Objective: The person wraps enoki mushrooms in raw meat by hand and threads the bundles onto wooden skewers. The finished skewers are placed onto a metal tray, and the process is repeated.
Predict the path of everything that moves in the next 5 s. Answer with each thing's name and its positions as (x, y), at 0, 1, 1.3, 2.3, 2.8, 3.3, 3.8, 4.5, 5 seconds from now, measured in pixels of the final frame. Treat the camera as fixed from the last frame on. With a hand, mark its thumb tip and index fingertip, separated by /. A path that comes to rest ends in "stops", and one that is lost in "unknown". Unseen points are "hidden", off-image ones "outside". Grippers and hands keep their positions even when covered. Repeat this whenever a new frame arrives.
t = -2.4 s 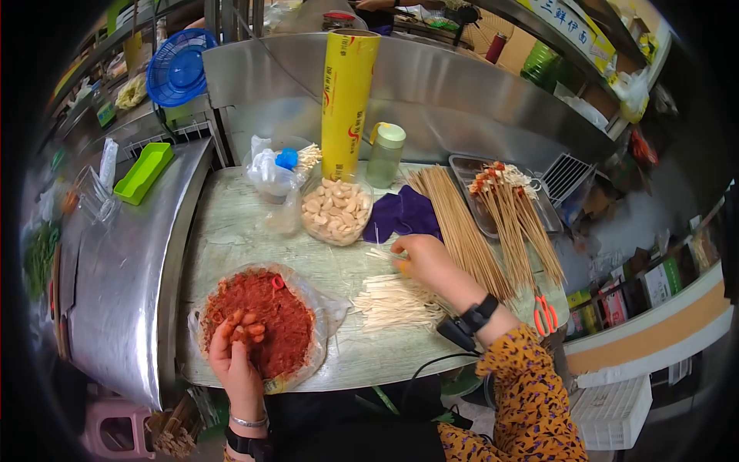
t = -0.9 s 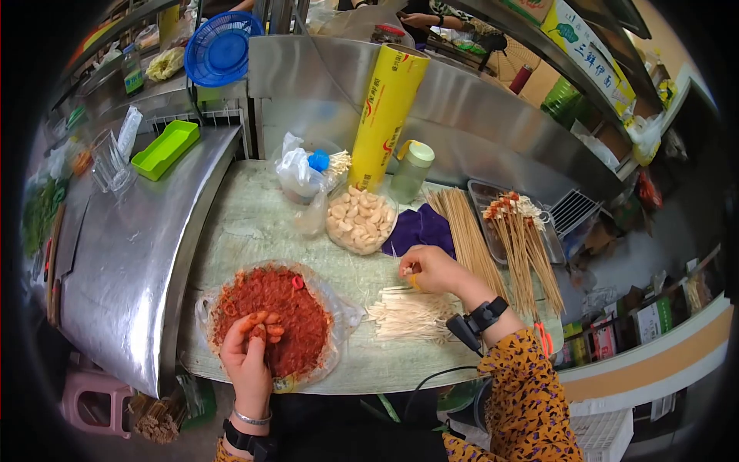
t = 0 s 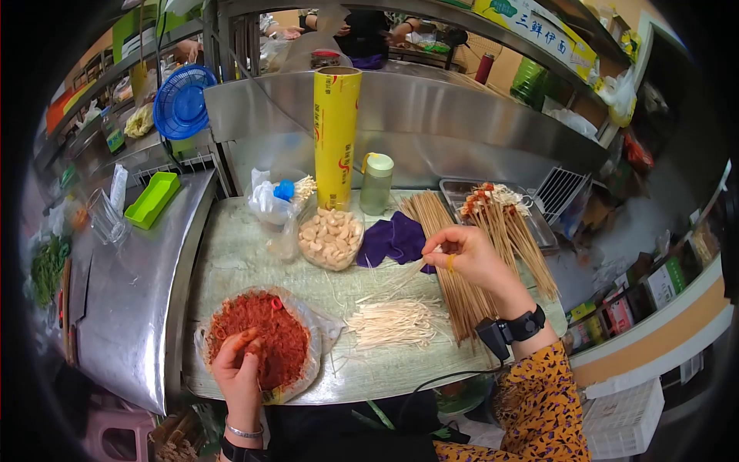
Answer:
small bunch of enoki mushrooms: (416, 267) (365, 319) (359, 326) (360, 363) stops
left hand: (253, 349)/(250, 331) (337, 324)/(342, 314) (333, 335)/(337, 321) (260, 354)/(251, 348) (258, 344)/(250, 342) (253, 362)/(247, 355) (247, 364)/(244, 360) (237, 367)/(240, 360) (232, 346)/(241, 340)
right hand: (428, 260)/(429, 256) (356, 330)/(358, 305) (353, 333)/(348, 321) (358, 367)/(361, 362) stops

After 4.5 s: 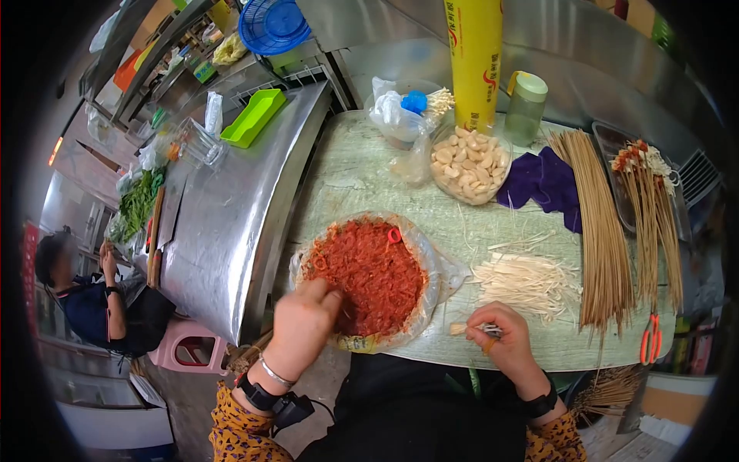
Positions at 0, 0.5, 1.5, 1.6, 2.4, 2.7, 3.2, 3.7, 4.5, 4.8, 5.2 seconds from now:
small bunch of enoki mushrooms: (473, 329) (473, 329) (405, 325) (408, 322) (408, 288) (406, 289) (377, 262) (394, 273) (402, 271) (402, 276) (370, 258)
slice of red marinated meat: (338, 305) (332, 294) (391, 331) (393, 328) (387, 302) (384, 301) (362, 286) (375, 290) (384, 290) (385, 295) (364, 285)
pair of wooden skewers: hidden hidden hidden hidden hidden hidden (523, 261) (486, 314) (521, 256) (528, 257) (490, 335)
left hand: (329, 308)/(335, 301) (326, 286)/(340, 280) (391, 329)/(401, 317) (390, 327)/(400, 315) (381, 303)/(384, 289) (384, 303)/(389, 292) (358, 289)/(360, 271) (368, 296)/(374, 274) (377, 298)/(383, 275) (375, 298)/(384, 279) (353, 292)/(357, 272)
right hand: (471, 333)/(476, 328) (470, 334)/(474, 328) (412, 332)/(412, 324) (413, 330)/(412, 321) (612, 228)/(614, 232) (616, 225)/(617, 223) (545, 249)/(534, 245) (436, 308)/(423, 319) (479, 245)/(463, 260) (478, 247)/(463, 264) (475, 314)/(457, 318)

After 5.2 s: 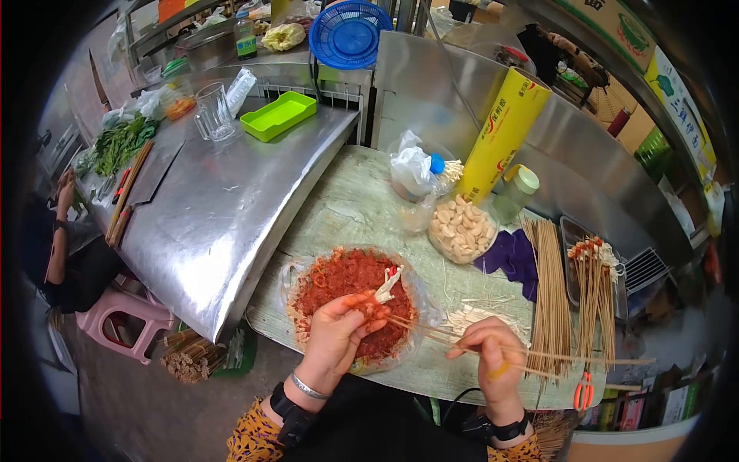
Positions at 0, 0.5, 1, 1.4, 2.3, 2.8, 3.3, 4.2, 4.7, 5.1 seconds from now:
small bunch of enoki mushrooms: (387, 286) (381, 283) (385, 283) (362, 268) hidden hidden hidden hidden hidden hidden
slice of red marinated meat: (375, 308) (371, 306) (369, 302) (350, 289) hidden hidden hidden hidden hidden hidden
pair of wooden skewers: (499, 352) (463, 389) (431, 389) (443, 344) hidden hidden hidden hidden hidden hidden
small bunch of enoki mushrooms: hidden hidden hidden hidden hidden (480, 301) (473, 307) (512, 288) (502, 297) (471, 301)
left hand: (364, 313)/(371, 296) (358, 311)/(367, 295) (362, 310)/(367, 295) (339, 294)/(342, 277) (340, 301)/(341, 282) (346, 309)/(348, 285) (343, 312)/(350, 290) stops
right hand: (494, 335)/(470, 341) (436, 370)/(429, 363) (405, 364)/(403, 352) (447, 353)/(443, 340) (589, 292)/(577, 285) (491, 302)/(489, 294) (480, 320)/(479, 310) (515, 288)/(515, 289) (507, 293)/(505, 289) (480, 298)/(478, 295)

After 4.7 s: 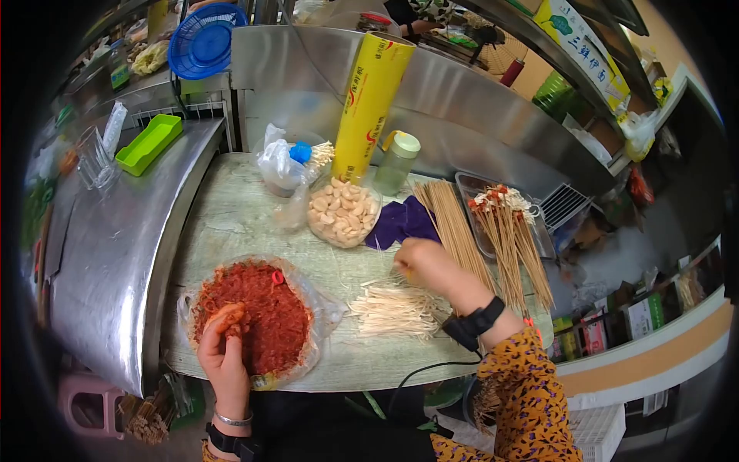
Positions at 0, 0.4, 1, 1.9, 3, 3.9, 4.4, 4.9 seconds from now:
small bunch of enoki mushrooms: (401, 273) (371, 283) (430, 242) (401, 294) (349, 331) (372, 333) (370, 347) (371, 347)
left hand: (233, 337)/(233, 314) (234, 337)/(234, 313) (235, 335)/(236, 312) (291, 337)/(291, 316) (327, 338)/(331, 323) (222, 335)/(217, 316) (254, 362)/(254, 352) (255, 370)/(255, 361)
right hand: (405, 267)/(402, 263) (380, 278)/(377, 276) (446, 239)/(446, 232) (415, 294)/(414, 292) (345, 342)/(346, 323) (368, 341)/(371, 333) (366, 354)/(371, 346) (367, 353)/(371, 346)

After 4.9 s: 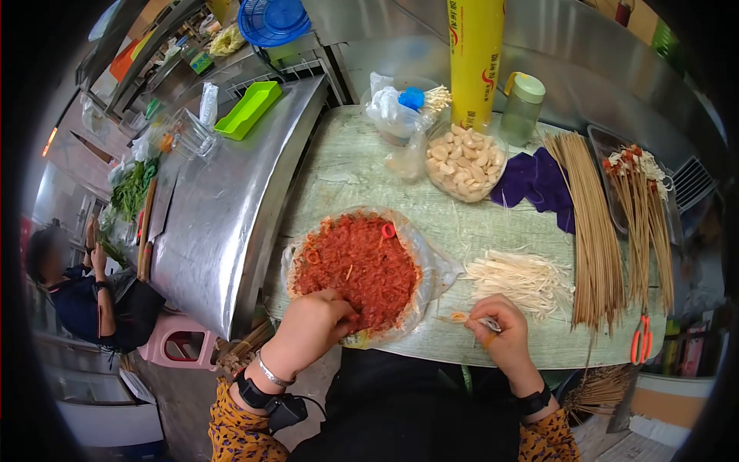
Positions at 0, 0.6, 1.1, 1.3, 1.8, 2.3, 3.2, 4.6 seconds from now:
small bunch of enoki mushrooms: (476, 320) (474, 319) (474, 321) (470, 322) (412, 328) (391, 304) (396, 280) (361, 249)
slice of red marinated meat: hidden hidden (330, 282) (327, 273) (364, 289) (371, 309) (375, 293) (349, 277)
left hand: (345, 327)/(348, 318) (305, 272)/(303, 262) (323, 289)/(329, 273) (326, 280)/(332, 265) (354, 288)/(370, 284) (367, 310)/(380, 297) (365, 293)/(372, 279) (340, 280)/(342, 264)
right hand: (471, 325)/(476, 319) (470, 324)/(475, 319) (469, 325)/(475, 319) (467, 326)/(473, 320) (431, 331)/(432, 323) (392, 313)/(391, 301) (606, 232)/(607, 236) (671, 253)/(678, 244)

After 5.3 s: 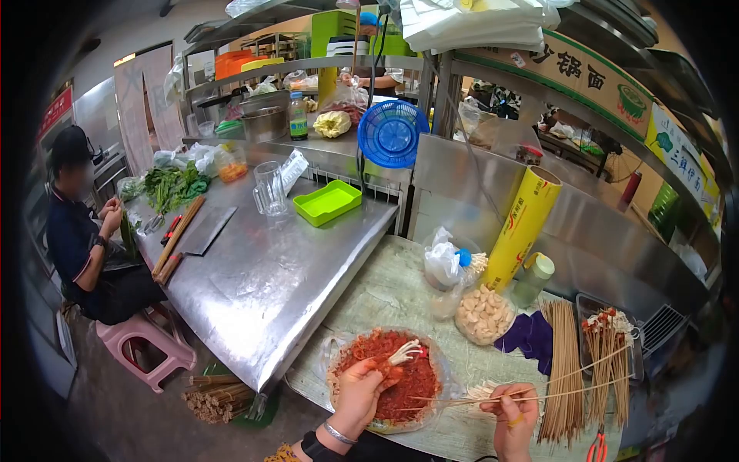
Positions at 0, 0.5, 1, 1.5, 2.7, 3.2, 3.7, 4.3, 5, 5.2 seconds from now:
small bunch of enoki mushrooms: (404, 352) (419, 361) (431, 381) (433, 377) (427, 359) (424, 357) (431, 362) (574, 301) hidden hidden
slice of red marinated meat: (389, 371) (403, 377) (414, 387) (415, 386) (414, 376) (412, 374) (414, 379) (561, 307) hidden hidden
pair of wooden skewers: (529, 393) (502, 397) (524, 389) (521, 378) (509, 407) (497, 424) (460, 437) (583, 375) hidden hidden
left hand: (384, 373)/(389, 364) (395, 379)/(401, 369) (404, 389)/(413, 376) (405, 389)/(417, 373) (403, 378)/(411, 364) (403, 380)/(409, 362) (405, 385)/(412, 365) (392, 376)/(394, 351) (380, 372)/(382, 351) (380, 372)/(386, 354)
right hand: (505, 399)/(505, 395) (468, 403)/(477, 395) (505, 382)/(488, 383) (498, 371)/(484, 374) (497, 397)/(483, 393) (483, 406)/(471, 403) (435, 406)/(430, 398) (599, 383)/(594, 376) (594, 355)/(585, 352) (543, 371)/(540, 369)

